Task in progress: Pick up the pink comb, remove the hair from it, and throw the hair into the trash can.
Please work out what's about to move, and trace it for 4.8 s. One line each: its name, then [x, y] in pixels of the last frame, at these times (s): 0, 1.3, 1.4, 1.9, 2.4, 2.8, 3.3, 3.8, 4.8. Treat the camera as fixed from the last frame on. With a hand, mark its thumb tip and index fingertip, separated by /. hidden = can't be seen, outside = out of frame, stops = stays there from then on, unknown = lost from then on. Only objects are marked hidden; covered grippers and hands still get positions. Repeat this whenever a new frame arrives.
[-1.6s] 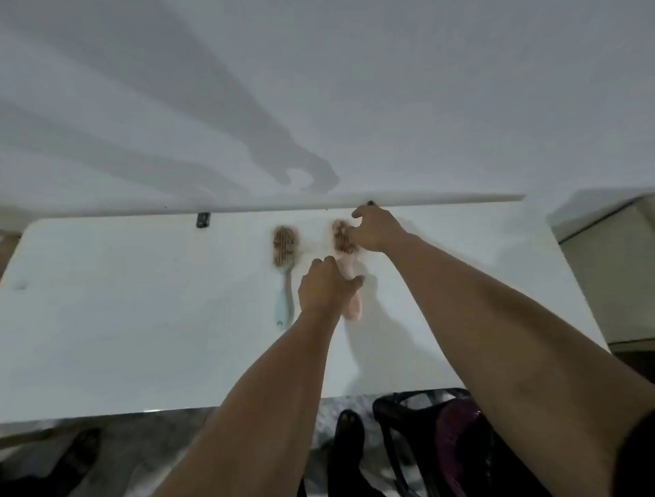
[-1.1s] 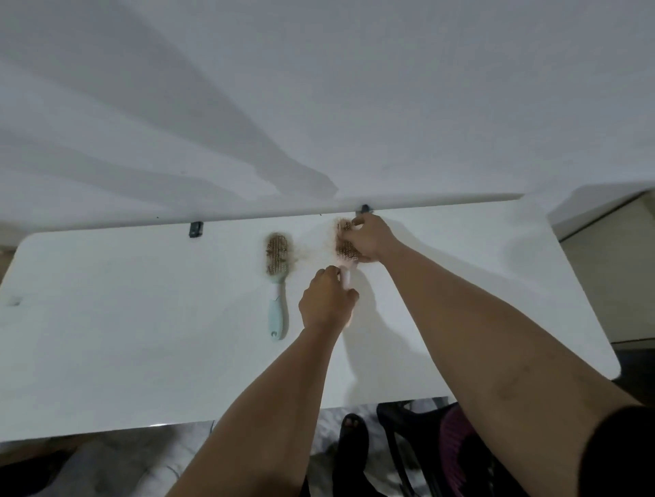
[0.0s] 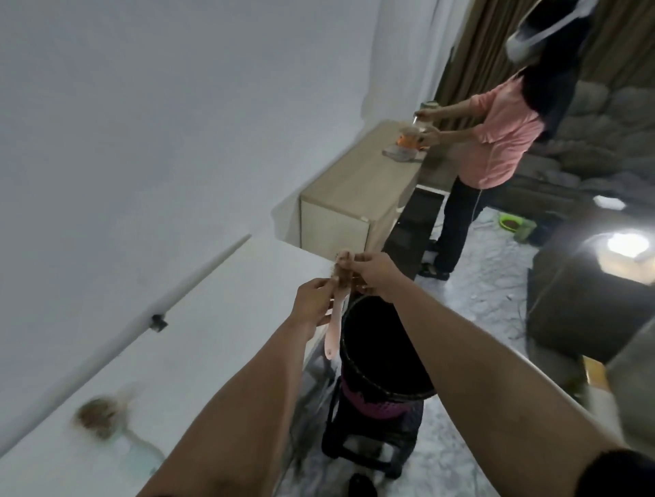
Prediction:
pink hairbrush: [338, 302] [378, 302] [372, 302] [373, 305] [370, 304] [359, 306] [362, 307] [370, 307] [378, 313]
left hand: [336, 277]/[340, 287] [385, 279]/[388, 292] [378, 278]/[379, 292] [382, 282]/[384, 294] [376, 282]/[377, 296] [369, 282]/[365, 292] [375, 284]/[366, 291] [380, 283]/[377, 290] [390, 287]/[387, 298]
right hand: [337, 263]/[342, 266] [415, 305]/[414, 306] [423, 316]/[423, 316] [386, 294]/[385, 296] [410, 316]/[411, 315] [417, 322]/[418, 326] [415, 323]/[414, 323] [404, 293]/[404, 298] [394, 297]/[391, 299]

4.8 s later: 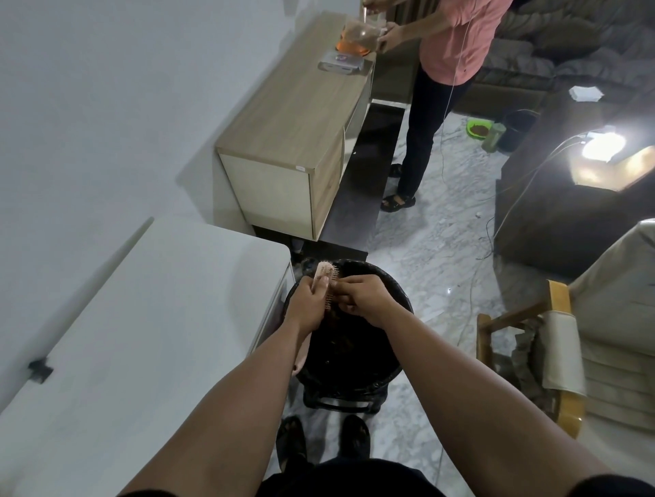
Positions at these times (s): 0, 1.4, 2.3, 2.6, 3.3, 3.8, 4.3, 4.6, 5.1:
pink hairbrush: [313, 312] [309, 319] [300, 319] [315, 316] [299, 311] [321, 315] [296, 309] [305, 314] [317, 316]
left hand: [325, 276]/[325, 285] [318, 270]/[321, 282] [306, 269]/[315, 286] [318, 278]/[327, 285] [302, 265]/[308, 274] [327, 276]/[328, 281] [293, 265]/[295, 275] [313, 272]/[318, 282] [334, 281]/[338, 291]
right hand: [331, 286]/[329, 289] [337, 280]/[337, 284] [364, 305]/[365, 301] [325, 279]/[331, 286] [389, 304]/[383, 307] [333, 285]/[336, 292] [371, 306]/[372, 311] [353, 291]/[355, 286] [342, 287]/[345, 291]

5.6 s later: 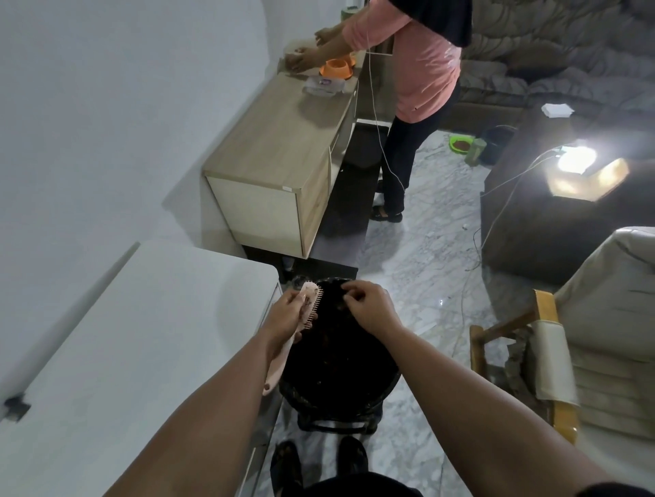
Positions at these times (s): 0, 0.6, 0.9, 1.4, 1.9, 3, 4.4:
pink hairbrush: [294, 332] [310, 336] [291, 336] [306, 335] [297, 337] [302, 333] [303, 338]
left hand: [302, 294]/[312, 297] [319, 303]/[325, 315] [297, 297]/[303, 303] [318, 301]/[332, 309] [304, 304]/[315, 314] [305, 307]/[319, 321] [317, 299]/[327, 319]
right hand: [347, 299]/[342, 292] [336, 306]/[334, 309] [387, 326]/[385, 326] [319, 305]/[319, 299] [351, 313]/[351, 318] [348, 310]/[349, 315] [331, 319]/[329, 323]

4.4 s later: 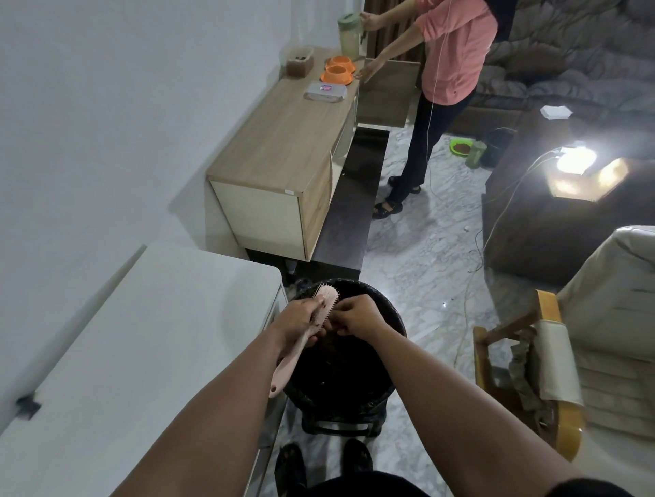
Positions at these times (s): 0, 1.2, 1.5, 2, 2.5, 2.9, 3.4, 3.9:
pink hairbrush: [306, 336] [316, 330] [282, 316] [312, 335] [312, 329] [310, 330] [301, 327] [310, 329]
left hand: [320, 298]/[329, 318] [323, 298]/[340, 316] [283, 288]/[292, 290] [323, 309]/[336, 297] [324, 296]/[338, 293] [317, 303]/[330, 297] [308, 296]/[317, 289] [313, 293]/[331, 302]
right hand: [333, 318]/[332, 322] [335, 335]/[335, 334] [378, 340]/[377, 337] [329, 302]/[328, 293] [328, 300]/[325, 296] [332, 310]/[339, 317] [366, 325]/[361, 330] [353, 310]/[351, 309]

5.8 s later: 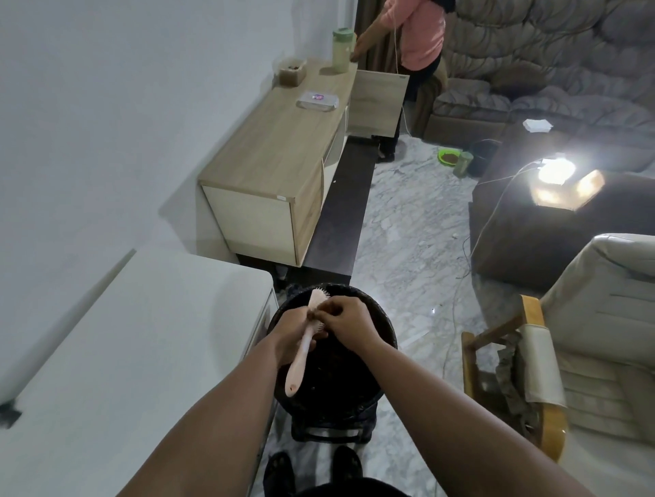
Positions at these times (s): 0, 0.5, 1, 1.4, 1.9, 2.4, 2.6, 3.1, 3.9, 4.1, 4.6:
pink hairbrush: [307, 338] [312, 340] [286, 332] [293, 338] [285, 326] [292, 334] [294, 337] [305, 336] [299, 339] [297, 337] [293, 330]
left hand: [313, 317]/[329, 320] [324, 316]/[329, 332] [293, 301]/[300, 311] [298, 312]/[307, 317] [287, 297]/[296, 304] [294, 312]/[297, 306] [299, 317]/[302, 309] [313, 320]/[318, 316] [310, 334]/[321, 335] [305, 336]/[313, 335] [297, 319]/[305, 327]
right hand: [314, 314]/[318, 316] [344, 316]/[343, 322] [388, 326]/[385, 337] [360, 333]/[356, 328] [359, 337]/[355, 337] [365, 337]/[362, 330] [362, 333]/[359, 327] [322, 313]/[319, 298] [308, 329]/[308, 321] [316, 322]/[317, 325] [341, 312]/[343, 325]

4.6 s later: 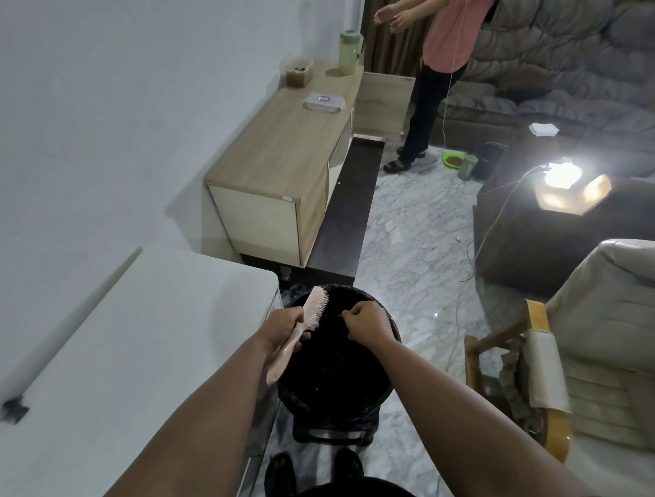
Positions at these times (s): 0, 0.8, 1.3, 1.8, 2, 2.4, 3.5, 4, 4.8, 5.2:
left hand: [303, 320]/[311, 328] [292, 309]/[299, 314] [306, 313]/[317, 315] [310, 312]/[326, 314] [308, 306]/[322, 312] [311, 307]/[312, 311] [308, 306]/[315, 309] [315, 318]/[327, 327] [311, 315]/[321, 325] [296, 310]/[306, 318]
right hand: [347, 313]/[349, 327] [375, 324]/[371, 327] [341, 311]/[342, 316] [330, 306]/[331, 293] [327, 308]/[327, 301] [360, 313]/[358, 315] [366, 329]/[363, 339] [329, 309]/[330, 311] [334, 320]/[333, 316] [374, 331]/[365, 322]

